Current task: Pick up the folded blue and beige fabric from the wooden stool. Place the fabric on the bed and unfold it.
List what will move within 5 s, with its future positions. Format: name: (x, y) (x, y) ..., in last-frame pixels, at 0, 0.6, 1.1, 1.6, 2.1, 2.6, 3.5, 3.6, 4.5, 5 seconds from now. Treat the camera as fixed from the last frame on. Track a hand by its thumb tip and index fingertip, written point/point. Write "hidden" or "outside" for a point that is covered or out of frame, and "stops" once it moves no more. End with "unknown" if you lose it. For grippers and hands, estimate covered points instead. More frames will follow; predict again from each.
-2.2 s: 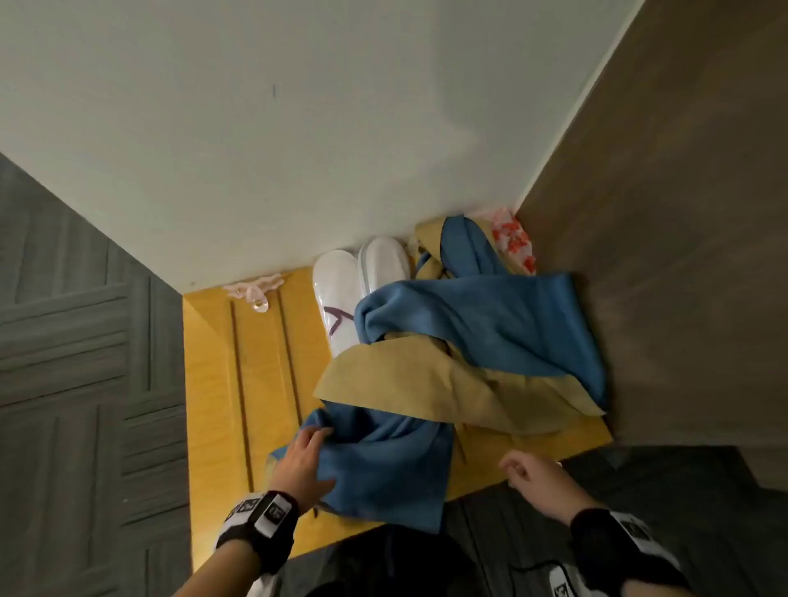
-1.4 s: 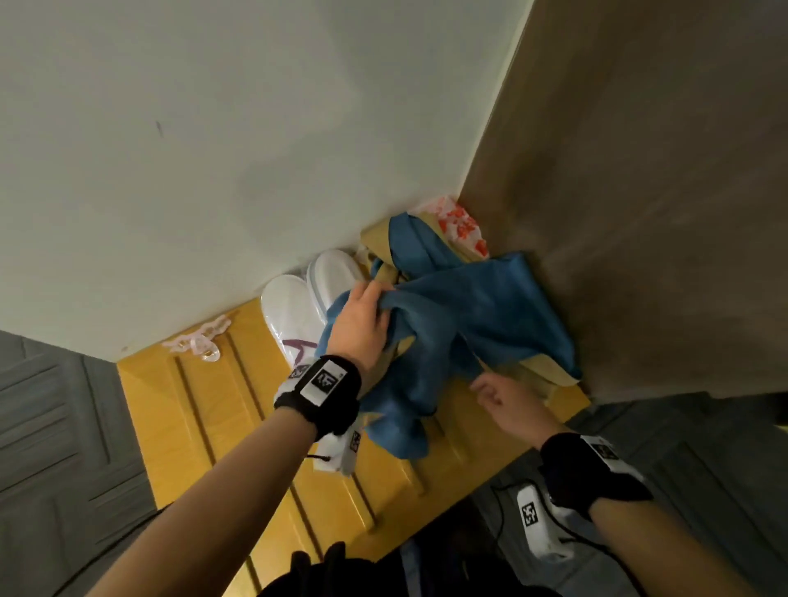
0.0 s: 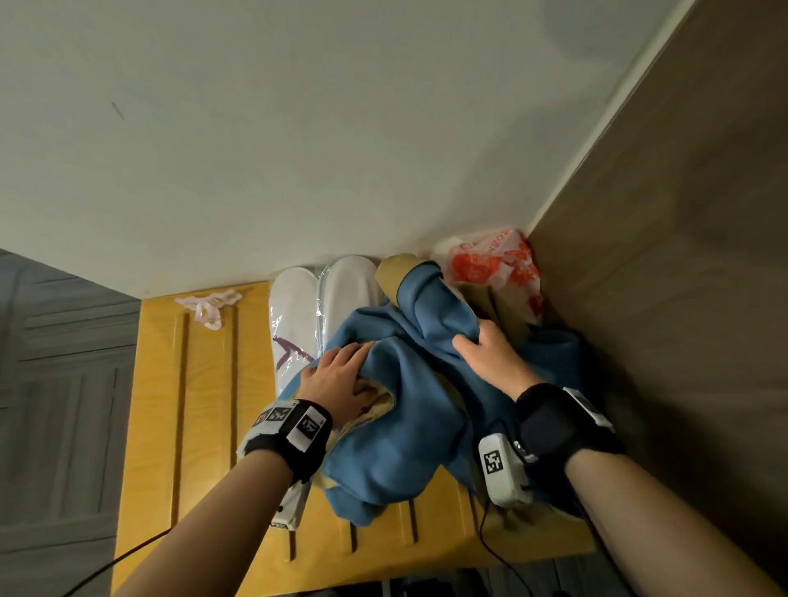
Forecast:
blue and beige fabric runner: (431, 388) (442, 405) (421, 413) (416, 406) (412, 384) (377, 406) (370, 427) (370, 424) outside outside
left hand: (379, 390)/(374, 337) (375, 388)/(406, 374) (348, 397)/(380, 354) (346, 398)/(365, 365) (349, 415)/(358, 371) (302, 437)/(312, 401) (306, 460)/(303, 407) (306, 462)/(309, 413) outside unknown
right hand: (457, 340)/(475, 348) (403, 477)/(417, 455) (414, 490)/(448, 399) (438, 442)/(456, 400) (440, 405)/(450, 380) (392, 463)/(404, 427) (364, 489)/(409, 436) (373, 482)/(404, 437) outside unknown

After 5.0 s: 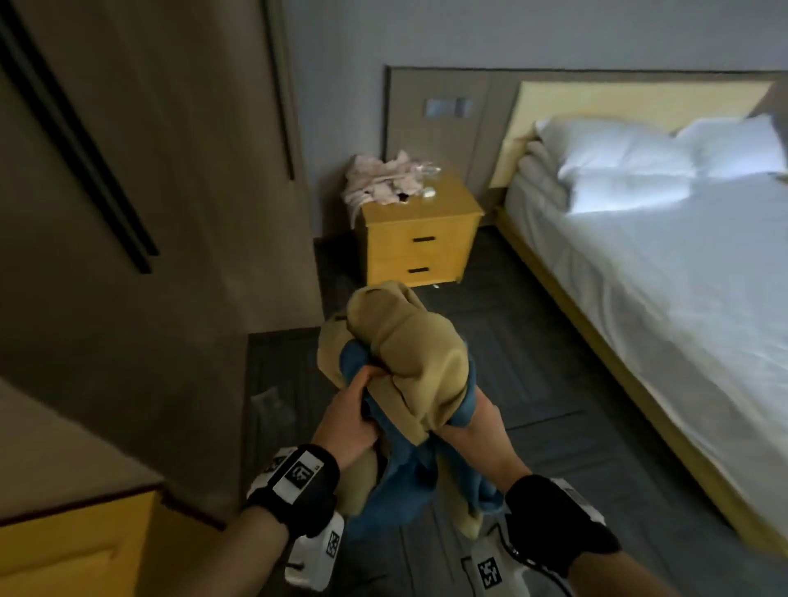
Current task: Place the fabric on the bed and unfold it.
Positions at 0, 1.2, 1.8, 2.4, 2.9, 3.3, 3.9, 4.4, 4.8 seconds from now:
blue and beige fabric runner: (406, 388) outside outside outside outside outside outside outside outside
left hand: (387, 415)/(391, 376) outside outside outside outside outside outside outside outside
right hand: (422, 411)/(434, 380) outside outside outside outside outside outside outside outside

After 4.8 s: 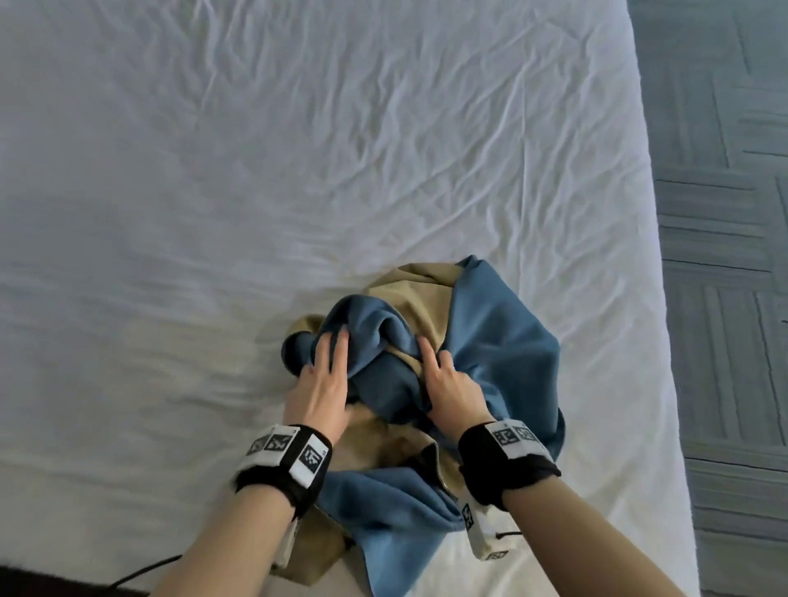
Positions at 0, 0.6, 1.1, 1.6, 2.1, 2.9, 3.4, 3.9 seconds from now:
blue and beige fabric runner: (412, 394) (462, 305) (447, 308) (431, 343) (432, 365) (449, 399) (454, 419) (442, 439)
left hand: (352, 402)/(339, 328) (394, 279)/(380, 248) (391, 395)/(363, 341) (356, 470)/(317, 436) (344, 569)/(329, 531) outside/(376, 589) outside outside
right hand: (429, 396)/(423, 337) (538, 238)/(532, 201) (470, 383)/(480, 371) (410, 491)/(428, 450) (464, 596)/(479, 542) outside outside outside

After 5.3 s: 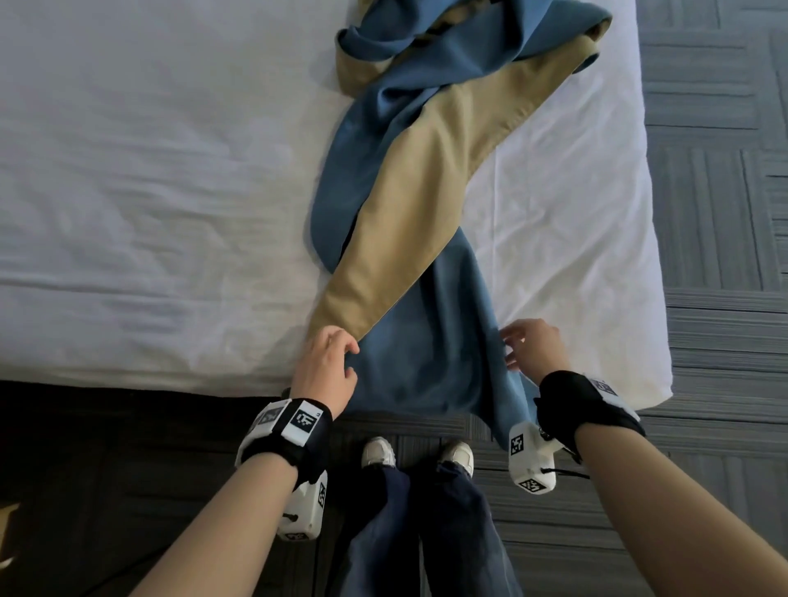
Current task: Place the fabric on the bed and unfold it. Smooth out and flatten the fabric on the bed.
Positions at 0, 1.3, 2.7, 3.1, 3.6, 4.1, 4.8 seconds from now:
blue and beige fabric runner: (419, 185) (418, 192) (417, 168) (406, 175) (415, 171) (427, 164) (427, 164)
left hand: (344, 369)/(353, 350) (328, 352)/(314, 320) (276, 317)/(289, 274) (322, 365)/(321, 329) (431, 405)/(425, 369) (430, 393)/(427, 360) (561, 312)/(543, 290)
right hand: (517, 349)/(498, 342) (527, 365)/(522, 377) (603, 389)/(606, 380) (536, 360)/(544, 346) (595, 389)/(602, 382) (603, 350)/(597, 322) (681, 216)/(656, 215)

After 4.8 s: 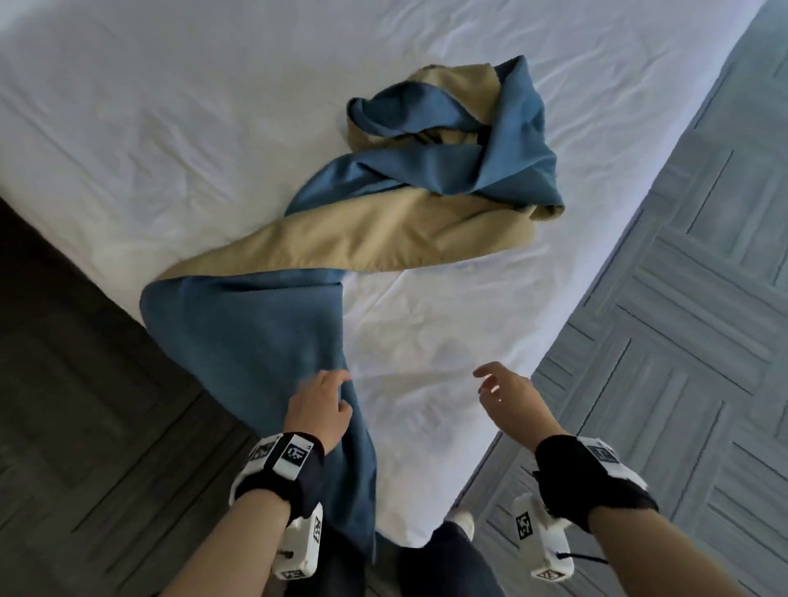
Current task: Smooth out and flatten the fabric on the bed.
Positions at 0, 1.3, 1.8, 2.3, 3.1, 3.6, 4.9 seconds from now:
blue and beige fabric runner: (382, 228) (382, 228) (404, 228) (427, 202) (438, 194) (427, 233) (527, 120)
left hand: (341, 398)/(349, 374) (447, 264)/(440, 258) (446, 238)/(432, 230) (492, 144)/(457, 142) (498, 122)/(490, 134) (465, 195)/(448, 216) (577, 40)/(539, 37)
right hand: (487, 390)/(475, 377) (499, 173)/(488, 174) (507, 190)/(479, 134) (518, 117)/(502, 116) (522, 86)/(519, 100) (468, 132)/(447, 107) (601, 16)/outside

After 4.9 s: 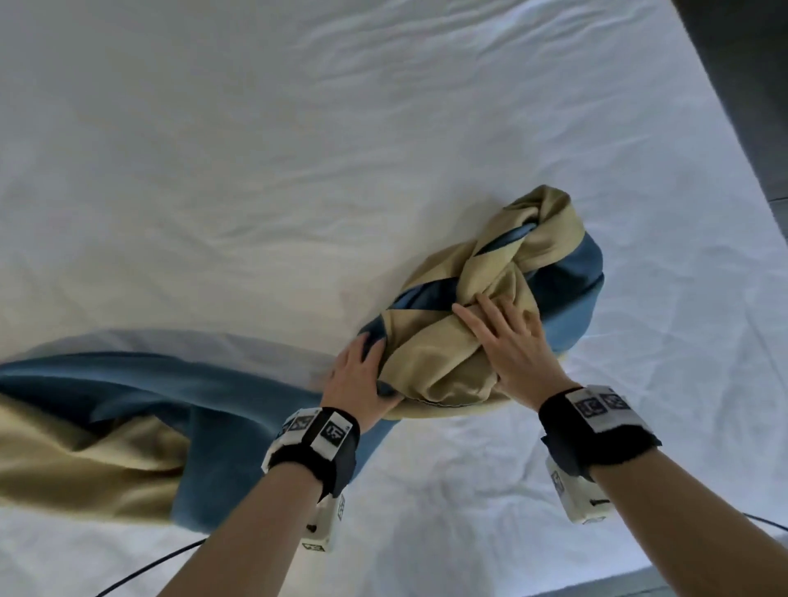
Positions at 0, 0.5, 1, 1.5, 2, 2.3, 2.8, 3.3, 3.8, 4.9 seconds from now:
blue and beige fabric runner: (369, 388) (384, 378) (486, 353) (513, 358) (468, 371) (449, 377) (502, 320) (420, 353) (287, 398) (262, 375)
left hand: (403, 391)/(381, 338) (420, 357)/(416, 345) (692, 288)/(727, 274) (666, 296)/(659, 269) (578, 339)/(555, 283) (550, 335)/(541, 310) (628, 294)/(635, 259) (431, 382)/(431, 356) (177, 456)/(183, 448) (178, 472)/(185, 455)
right hand: (491, 375)/(460, 307) (498, 352)/(490, 343) (672, 315)/(682, 296) outside (706, 309)/(704, 246) (693, 282)/(679, 254) outside (551, 344)/(525, 317) (274, 415)/(254, 370) (229, 376)/(219, 382)

